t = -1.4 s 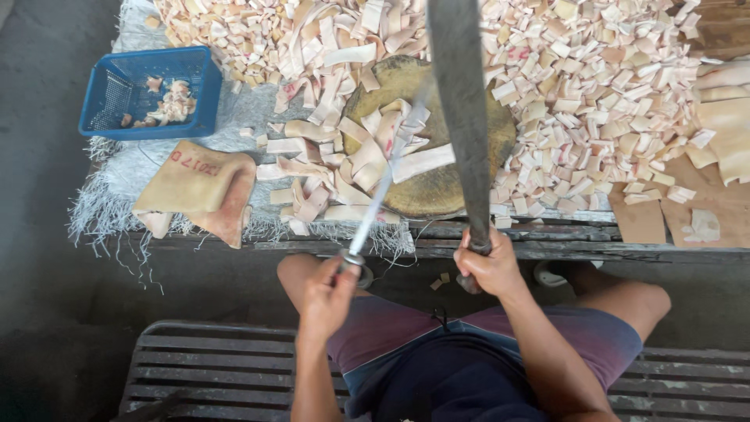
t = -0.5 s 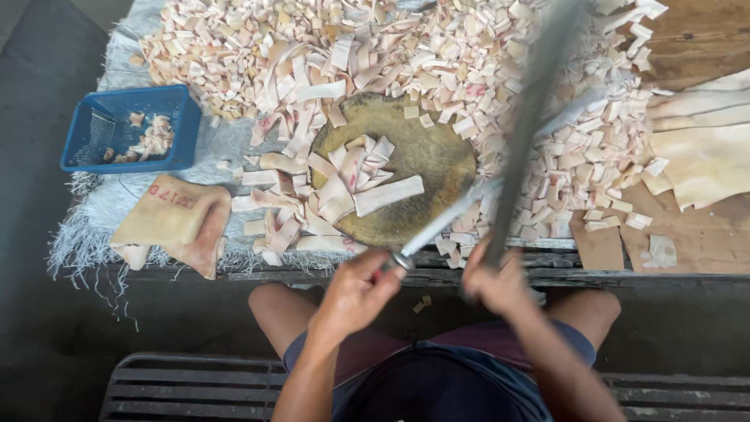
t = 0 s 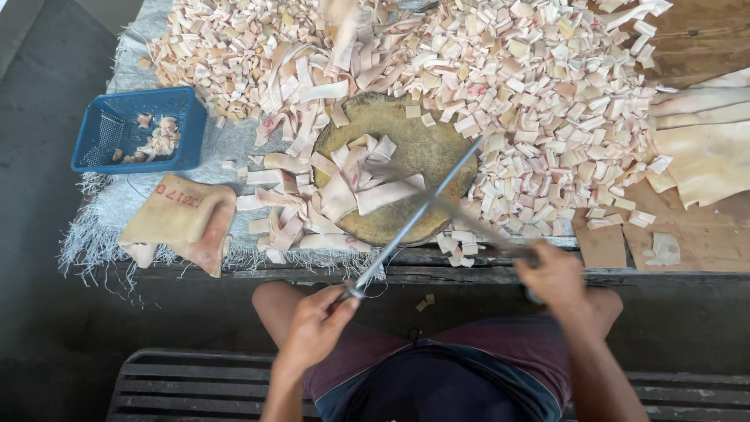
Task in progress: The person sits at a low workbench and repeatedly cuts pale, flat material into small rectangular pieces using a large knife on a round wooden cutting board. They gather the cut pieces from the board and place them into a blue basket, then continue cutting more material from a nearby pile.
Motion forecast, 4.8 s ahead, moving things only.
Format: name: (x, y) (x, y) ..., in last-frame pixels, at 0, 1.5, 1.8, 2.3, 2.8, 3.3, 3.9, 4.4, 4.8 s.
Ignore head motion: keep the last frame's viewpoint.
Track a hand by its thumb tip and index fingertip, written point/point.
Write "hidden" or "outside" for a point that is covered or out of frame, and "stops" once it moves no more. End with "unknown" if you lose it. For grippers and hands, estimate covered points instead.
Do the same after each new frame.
large knife: (459, 217) (471, 170) (359, 223) (645, 167) (347, 236) (637, 132) (428, 188) (490, 209) (472, 201)
honing steel with red and black handle: (408, 226) (463, 159) (435, 191) (513, 195) (456, 178) (504, 190) (297, 169) stops
left hand: (355, 299)/(357, 291) (403, 241)/(400, 242) (385, 262)/(384, 269) (414, 262)/(408, 259) (390, 257)/(389, 264) (419, 249)/(418, 248) (308, 208)/(301, 211) (402, 185)/(390, 163) (397, 176)/(377, 154)
right hand: (511, 257)/(524, 243) (466, 278)/(467, 277) (448, 280)/(456, 271) (563, 214)/(572, 206) (453, 265)/(459, 253) (539, 201)/(547, 192) (445, 269)/(447, 262) (488, 271)/(484, 262) (478, 271)/(472, 260)

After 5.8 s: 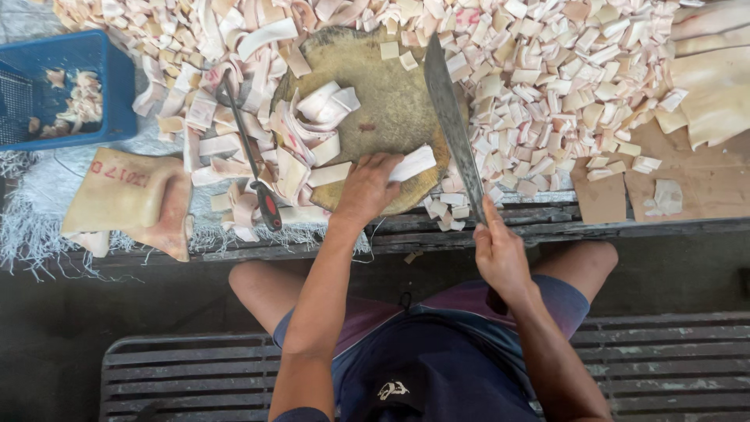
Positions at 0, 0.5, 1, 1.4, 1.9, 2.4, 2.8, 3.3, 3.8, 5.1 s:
large knife: (464, 164) (436, 170) (450, 147) (508, 137) (476, 134) (458, 146) (435, 173) (431, 170) (447, 145) (441, 153)
left hand: (396, 187)/(399, 159) (399, 189)/(400, 170) (407, 186)/(405, 166) (413, 184)/(410, 163) (385, 207)/(384, 182) (388, 203)/(393, 188) (390, 198)/(396, 184) (394, 196)/(399, 183) (396, 194)/(401, 182) (331, 169)/(324, 143)
right hand: (481, 228)/(490, 194) (468, 237)/(467, 200) (472, 232)/(477, 198) (502, 229)/(519, 199) (496, 234)/(507, 200) (488, 235)/(495, 202) (471, 237)/(469, 200) (467, 239)/(466, 203) (476, 241)/(478, 210) (474, 238)/(475, 205)

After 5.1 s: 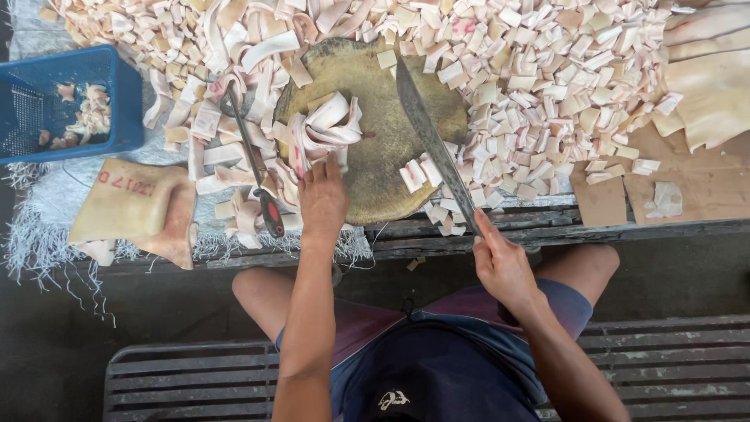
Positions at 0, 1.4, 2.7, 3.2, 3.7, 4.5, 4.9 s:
large knife: (443, 162) (472, 143) (444, 192) (434, 199) (449, 194) (559, 139) (478, 157)
pale pork skin strip: (325, 173) (428, 171) (417, 186) (416, 189) hidden hidden hidden
pale pork skin strip: (333, 154) (333, 154) (333, 154) (331, 163) (340, 164) (434, 170) (426, 176)
left hand: (335, 178)/(329, 153) (418, 186)/(420, 170) (411, 194)/(409, 178) (354, 179)/(344, 153) (344, 166)/(337, 158) (411, 195)/(412, 187) (407, 194)/(409, 184)
right hand: (476, 245)/(477, 212) (494, 239)/(496, 210) (477, 261)/(477, 224) (472, 263)/(470, 227) (496, 250)/(492, 220) (547, 239)/(567, 212) (511, 238)/(513, 202)

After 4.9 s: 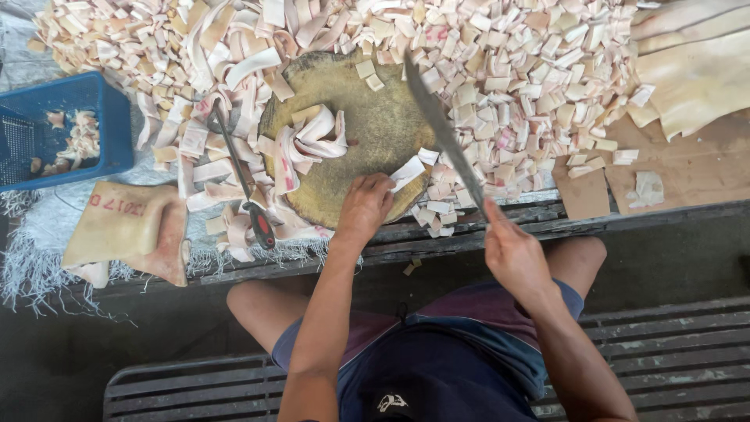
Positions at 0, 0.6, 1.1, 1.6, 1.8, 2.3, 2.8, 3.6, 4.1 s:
large knife: (455, 152) (454, 151) (435, 163) (422, 185) (448, 140) (434, 164) (499, 141) (475, 180) (455, 175)
curled white pork skin strip: (315, 125) (315, 125) (315, 125) (315, 125) (315, 125) (313, 124) (317, 128) (373, 156) (396, 182)
left hand: (389, 194)/(390, 184) (381, 201)/(376, 178) (385, 193)/(383, 174) (391, 190)/(387, 170) (392, 194)/(382, 168) (313, 157)/(313, 140) (312, 161)/(312, 153) (357, 149)/(360, 137) (388, 198)/(381, 171)
right hand: (492, 231)/(491, 195) (487, 237)/(492, 204) (472, 240)/(469, 205) (462, 251)/(459, 214) (482, 250)/(487, 218) (470, 255)/(476, 220) (512, 206)/(516, 176) (490, 231)/(493, 198) (479, 239)/(484, 204)

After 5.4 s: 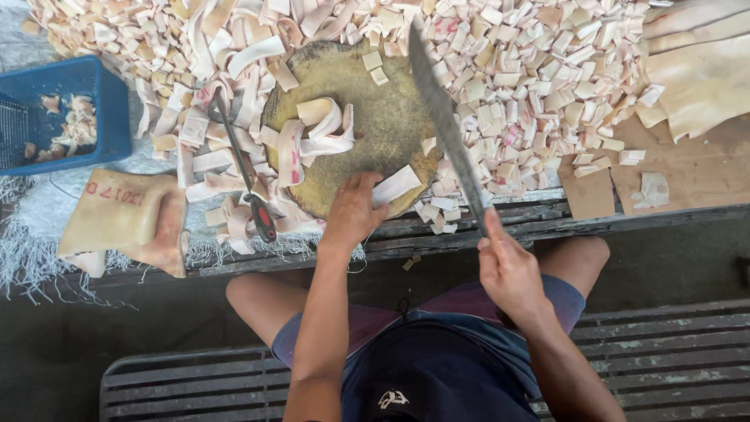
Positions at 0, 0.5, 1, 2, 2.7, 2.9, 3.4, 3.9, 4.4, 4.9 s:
large knife: (454, 147) (434, 165) (427, 170) (434, 194) (488, 182) (468, 180) (456, 170) (430, 180) (433, 193) (429, 159)
bent white pork skin strip: (332, 143) (332, 143) (332, 143) (343, 133) (397, 158) (408, 189) (408, 172) (399, 183) (392, 190) (394, 188)
left hand: (385, 203)/(379, 178) (387, 199)/(382, 180) (398, 190)/(392, 171) (349, 156)/(337, 129) (378, 166)/(379, 147) (399, 189)/(391, 160) (412, 185)/(406, 167) (410, 190)/(405, 171) (371, 213)/(363, 189) (379, 208)/(376, 187)
right hand: (487, 247)/(493, 214) (473, 248)/(475, 214) (467, 254)/(466, 217) (480, 253)/(478, 218) (502, 234)/(505, 202) (491, 245)/(495, 211) (485, 243)/(488, 207) (468, 247)/(466, 211) stops

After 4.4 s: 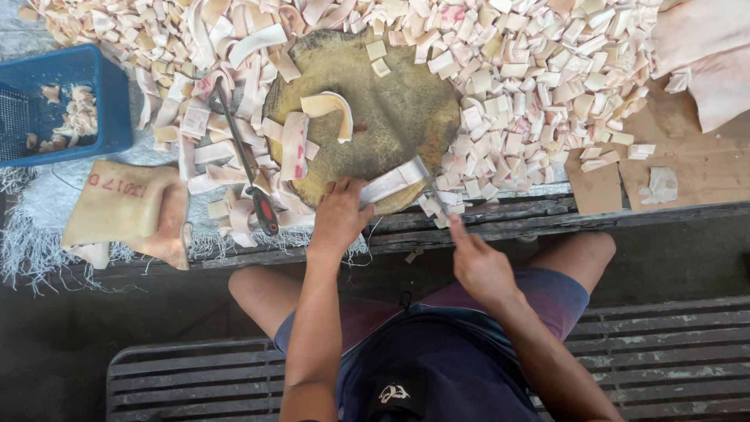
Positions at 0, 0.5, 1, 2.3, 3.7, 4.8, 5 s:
large knife: (431, 190) (427, 155) (435, 146) (415, 186) (495, 167) (466, 123) (424, 170)
curved yellowish pork skin strip: (333, 105) (333, 105) (333, 105) (333, 105) (338, 97) (398, 175) (395, 180)
left hand: (370, 210)/(363, 185) (378, 205)/(375, 183) (385, 200)/(382, 180) (387, 201)/(380, 180) (361, 104)/(338, 88) (388, 196)/(382, 172) (389, 198)/(384, 174)
right hand: (463, 249)/(464, 213) (464, 246)/(465, 211) (466, 245)/(465, 214) (458, 264)/(454, 225) (510, 224)/(515, 192) (481, 236)/(487, 207) (465, 243)/(462, 207)

